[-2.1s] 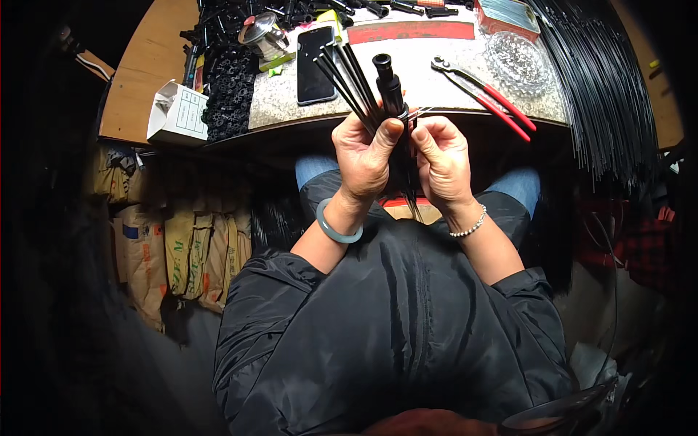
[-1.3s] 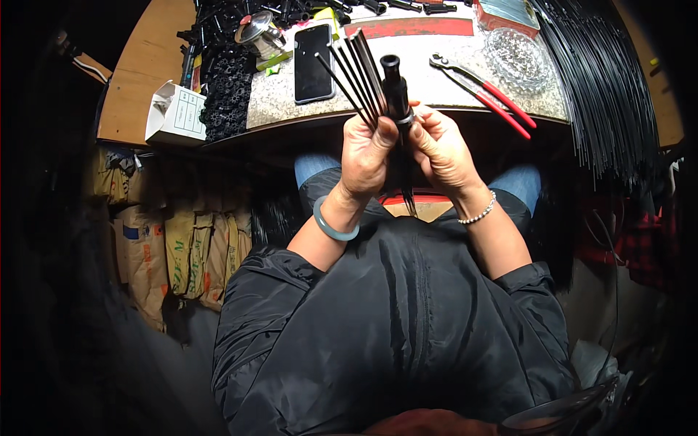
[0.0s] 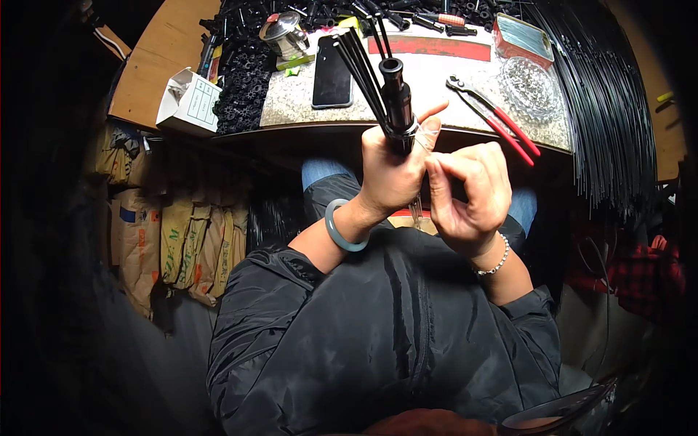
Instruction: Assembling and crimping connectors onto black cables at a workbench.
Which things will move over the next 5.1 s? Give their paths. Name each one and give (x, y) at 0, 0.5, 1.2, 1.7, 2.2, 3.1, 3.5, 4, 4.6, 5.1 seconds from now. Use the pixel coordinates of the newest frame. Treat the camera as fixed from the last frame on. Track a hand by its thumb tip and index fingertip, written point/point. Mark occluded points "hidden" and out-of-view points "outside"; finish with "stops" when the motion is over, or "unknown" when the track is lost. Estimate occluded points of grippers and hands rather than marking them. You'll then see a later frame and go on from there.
bundle of black rods with tubular sleeve: (398, 129) (357, 121) (374, 110) (379, 122) (383, 135) (390, 138) (375, 124) (420, 143) (391, 127) (404, 128)
red-handled pincers: (492, 116) (483, 109) (482, 156) (462, 176) (457, 214) (467, 182) (475, 165) (484, 109) (492, 167) (498, 163)
left hand: (437, 122)/(441, 108) (403, 122)/(405, 93) (402, 104)/(409, 84) (417, 120)/(422, 95) (419, 137)/(433, 117) (415, 141)/(432, 127) (418, 127)/(424, 100) (443, 157)/(461, 123) (427, 115)/(436, 98) (435, 118)/(445, 100)
right hand: (432, 160)/(439, 156) (492, 131)/(504, 128) (502, 187)/(509, 171) (488, 231)/(497, 222) (480, 295)/(451, 253) (488, 210)/(495, 215) (494, 197)/(502, 182) (434, 158)/(438, 144) (501, 196)/(502, 189) (526, 186)/(532, 180)

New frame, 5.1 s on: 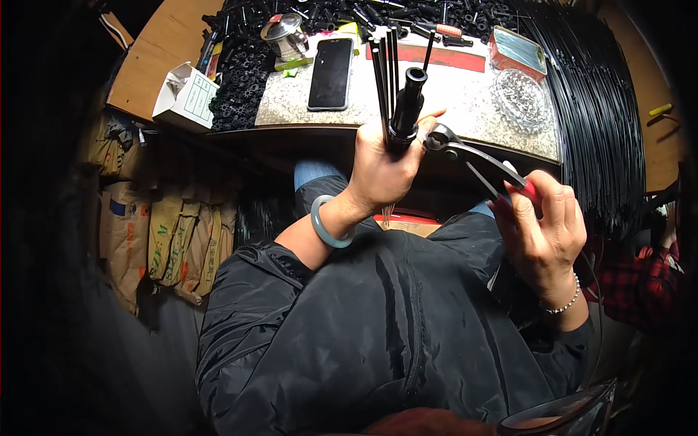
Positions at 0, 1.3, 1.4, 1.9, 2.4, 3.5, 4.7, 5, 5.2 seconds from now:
bundle of black rods with tubular sleeve: (398, 133) (398, 150) (397, 149) (393, 144) (399, 145) (395, 130) (401, 155) stops
red-handled pincers: (487, 170) (458, 222) (460, 204) (452, 191) (455, 189) (524, 88) (445, 249) (441, 247) (446, 241)
left hand: (428, 124)/(439, 109) (435, 143)/(449, 132) (431, 141)/(444, 129) (425, 138)/(438, 123) (429, 141)/(441, 124) (432, 126)/(442, 111) (439, 154)/(449, 132) stops
right hand: (514, 193)/(520, 187) (467, 274)/(457, 231) (472, 243)/(471, 197) (465, 226)/(454, 178) (459, 215)/(455, 227) (536, 104)/(535, 101) (417, 169)/(430, 156) (415, 167)/(428, 154) unknown

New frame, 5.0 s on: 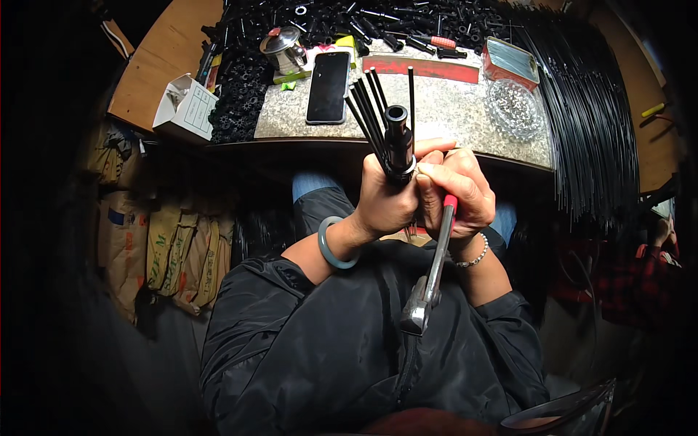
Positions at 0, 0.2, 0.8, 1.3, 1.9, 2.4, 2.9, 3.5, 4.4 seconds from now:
bundle of black rods with tubular sleeve: (399, 166) (401, 165) (400, 165) (372, 142) (379, 146) (380, 144) (316, 139) (471, 227) (477, 166)
red-handled pincers: (438, 255) (443, 250) (457, 234) (450, 191) (455, 181) (461, 179) (463, 121) (502, 137) (502, 137)
left hand: (438, 164)/(444, 141) (438, 163)/(445, 142) (443, 175)/(444, 146) (405, 131)/(418, 121) (406, 147)/(421, 139) (405, 144)/(421, 135) (324, 97)/(356, 86) (379, 178)/(411, 202) (469, 172)/(481, 151)

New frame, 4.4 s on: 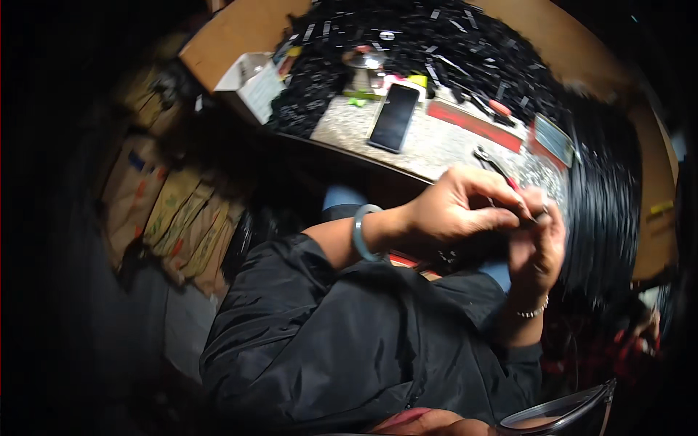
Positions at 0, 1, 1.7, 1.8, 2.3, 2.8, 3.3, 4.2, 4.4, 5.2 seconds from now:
bundle of black rods with tubular sleeve: (513, 223) (503, 212) (498, 213) (500, 213) (500, 211) (497, 209) (499, 210) (504, 220) (502, 223) (489, 226)
black plastic ring hub: hidden hidden (535, 173) (535, 176) (537, 177) (534, 179) (537, 178) (522, 197) (523, 206) (515, 188)
left hand: (506, 226)/(519, 213) (326, 97)/(326, 85) (525, 161)/(540, 154) (526, 167)/(540, 160) (529, 169)/(542, 160) (524, 168)/(539, 161) (526, 181)/(540, 166) (516, 202)/(534, 189) (511, 206)/(530, 194) (507, 194)/(521, 173)
right hand: (544, 222)/(525, 200) (495, 203)/(506, 202) (493, 214)/(489, 215) (496, 215)/(489, 216) (495, 214)/(486, 209) (494, 214)/(484, 211) (495, 211)/(488, 208) (499, 218)/(495, 208) (498, 222)/(492, 203) (505, 214)/(498, 207)

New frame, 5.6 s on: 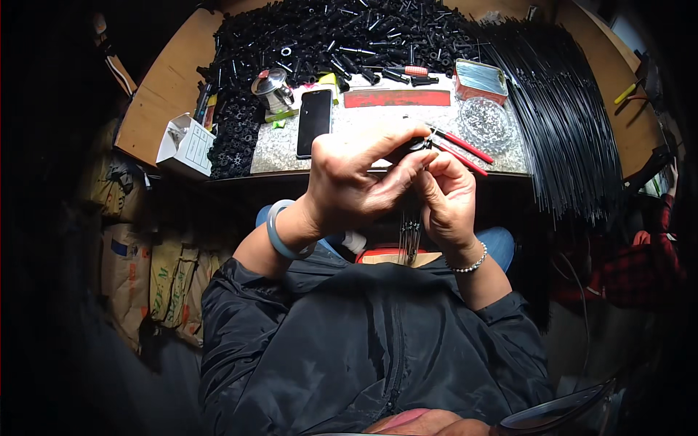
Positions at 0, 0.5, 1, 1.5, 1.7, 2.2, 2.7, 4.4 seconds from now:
bundle of black rods with tubular sleeve: (412, 201) (411, 198) (414, 158) (400, 173) (376, 180) (342, 173) (353, 167) (363, 189)
red-handled pincers: (453, 146) (453, 146) (453, 146) (453, 146) (453, 146) (441, 139) (444, 136) (430, 237)
black plastic ring hub: (417, 144) (412, 146) (421, 130) (401, 154) (377, 160) (340, 155) (353, 151) (364, 173)
left hand: (421, 156)/(423, 130) (418, 165)/(428, 127) (431, 140)/(439, 86) (443, 160)/(449, 136) (411, 143)/(426, 134) (373, 140)/(387, 131) (376, 135)/(391, 126) (396, 158)/(412, 141)
right hand: (419, 176)/(415, 171) (426, 181)/(396, 174) (410, 167)/(402, 154) (396, 191)/(398, 167) (415, 189)/(426, 151) (455, 162)/(465, 157) (462, 166)/(466, 166) (450, 302)/(429, 270)

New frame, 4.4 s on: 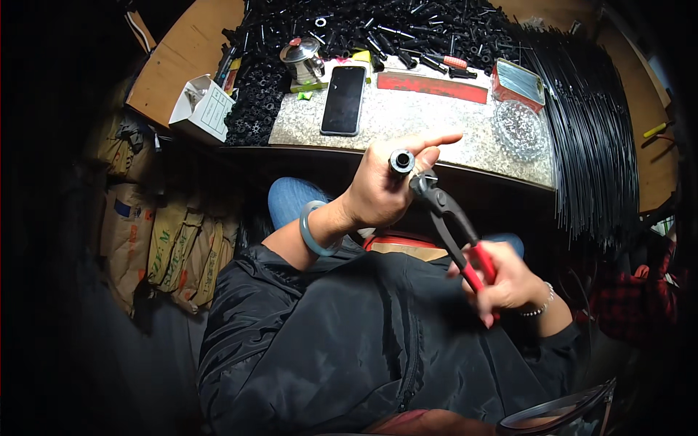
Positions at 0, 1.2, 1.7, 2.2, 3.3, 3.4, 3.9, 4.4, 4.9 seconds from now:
bundle of black rods with tubular sleeve: (397, 178) (388, 169) (411, 174) (434, 179) (428, 186) (426, 186) (429, 191) (427, 190) (426, 184)
red-handled pincers: (458, 240) (509, 131) (516, 121) (535, 161) (537, 215) (495, 226) (464, 268) (459, 272) (505, 213)
black plastic ring hub: (401, 161) (388, 153) (413, 160) (437, 167) (432, 172) (430, 171) (434, 175) (431, 173) (430, 170)
left hand: (439, 152)/(456, 136) (425, 142)/(438, 129) unknown
right hand: (466, 309)/(447, 272) (526, 153)/(526, 145) (527, 137)/(534, 135) (504, 142)/(509, 142) (487, 164)/(491, 157) (477, 169)/(487, 160) (446, 190)/(462, 182) (442, 190)/(458, 181) (439, 185)/(455, 167)

